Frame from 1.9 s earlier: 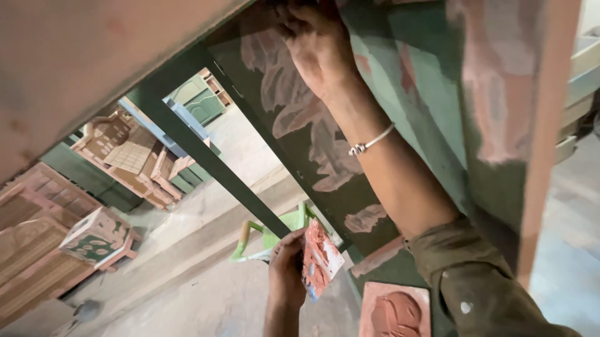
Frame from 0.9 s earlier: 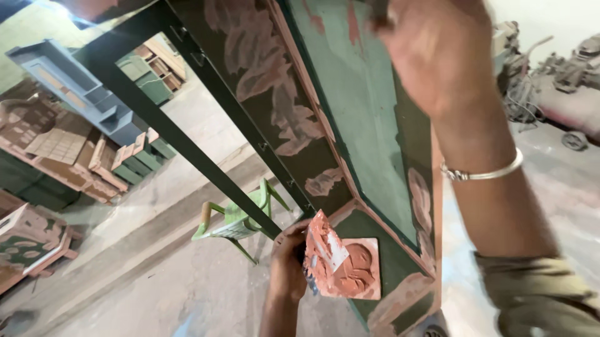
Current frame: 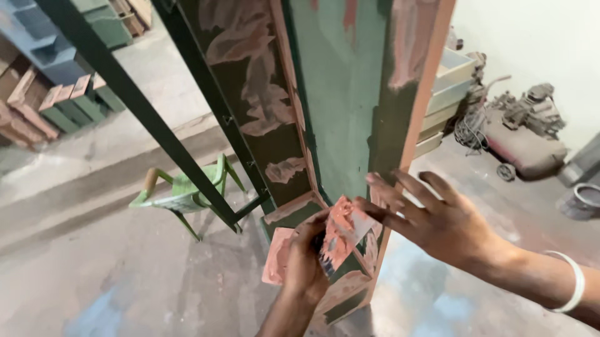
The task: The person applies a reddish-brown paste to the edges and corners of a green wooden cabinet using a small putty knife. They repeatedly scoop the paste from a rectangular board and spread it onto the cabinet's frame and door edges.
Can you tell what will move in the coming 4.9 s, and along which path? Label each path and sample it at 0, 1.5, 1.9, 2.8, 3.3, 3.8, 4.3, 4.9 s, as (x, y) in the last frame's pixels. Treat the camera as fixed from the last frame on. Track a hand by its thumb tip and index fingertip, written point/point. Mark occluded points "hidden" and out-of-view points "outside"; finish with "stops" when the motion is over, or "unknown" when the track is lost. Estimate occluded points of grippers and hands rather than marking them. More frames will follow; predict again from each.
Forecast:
flat metal putty scraper with paste: (343, 234) (388, 244) (354, 258) (232, 261) (216, 207) (231, 116) (214, 112) (214, 117)
left hand: (317, 225)/(335, 211) (365, 213)/(383, 201) (335, 235)/(350, 226) (217, 240)/(232, 237) (209, 190)/(223, 187) (213, 97)/(225, 96) (197, 92)/(210, 92) (198, 98)/(211, 98)
right hand: (400, 215)/(361, 199) (432, 252)/(394, 203) (393, 256)/(364, 218) (258, 267)/(232, 249) (248, 209)/(229, 187) (234, 4)/outside outside outside

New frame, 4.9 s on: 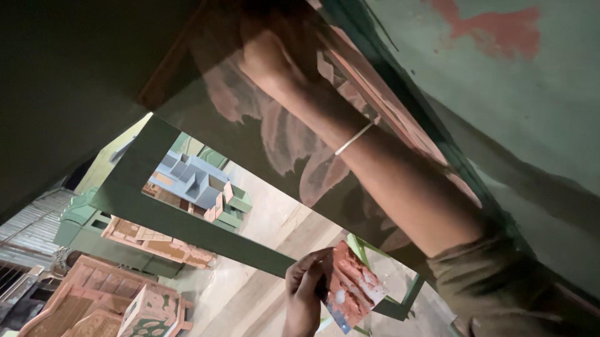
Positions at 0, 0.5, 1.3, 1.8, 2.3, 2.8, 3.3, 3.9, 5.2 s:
flat metal putty scraper with paste: (351, 286) (325, 302) (291, 309) (345, 304) (350, 305) (382, 321) outside outside outside
left hand: (318, 266)/(333, 254) (294, 290)/(306, 274) (279, 295)/(293, 271) (316, 286)/(330, 269) (322, 287)/(334, 272) (356, 293)/(373, 287) outside outside outside
right hand: (245, 32)/(246, 25) (171, 99)/(188, 91) (345, 259)/(300, 263) (248, 44)/(266, 44) (276, 53)/(282, 25) (323, 88)/(322, 70) (501, 321)/(483, 287) outside outside

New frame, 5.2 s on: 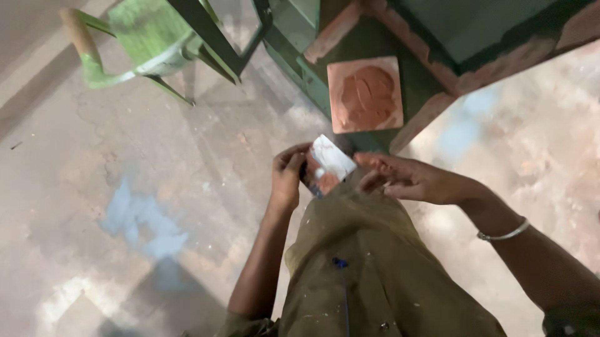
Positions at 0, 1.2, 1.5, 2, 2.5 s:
flat metal putty scraper with paste: (325, 167) (355, 193) (341, 191) (326, 193) (336, 173)
left hand: (303, 155)/(314, 147) (329, 175)/(343, 164) (319, 181)/(333, 169) (301, 179)/(310, 167) (314, 160)/(325, 153)
right hand: (380, 195)/(352, 158) (373, 220)/(357, 160) (373, 194)/(350, 157) (363, 186)/(342, 168) (367, 190)/(351, 182)

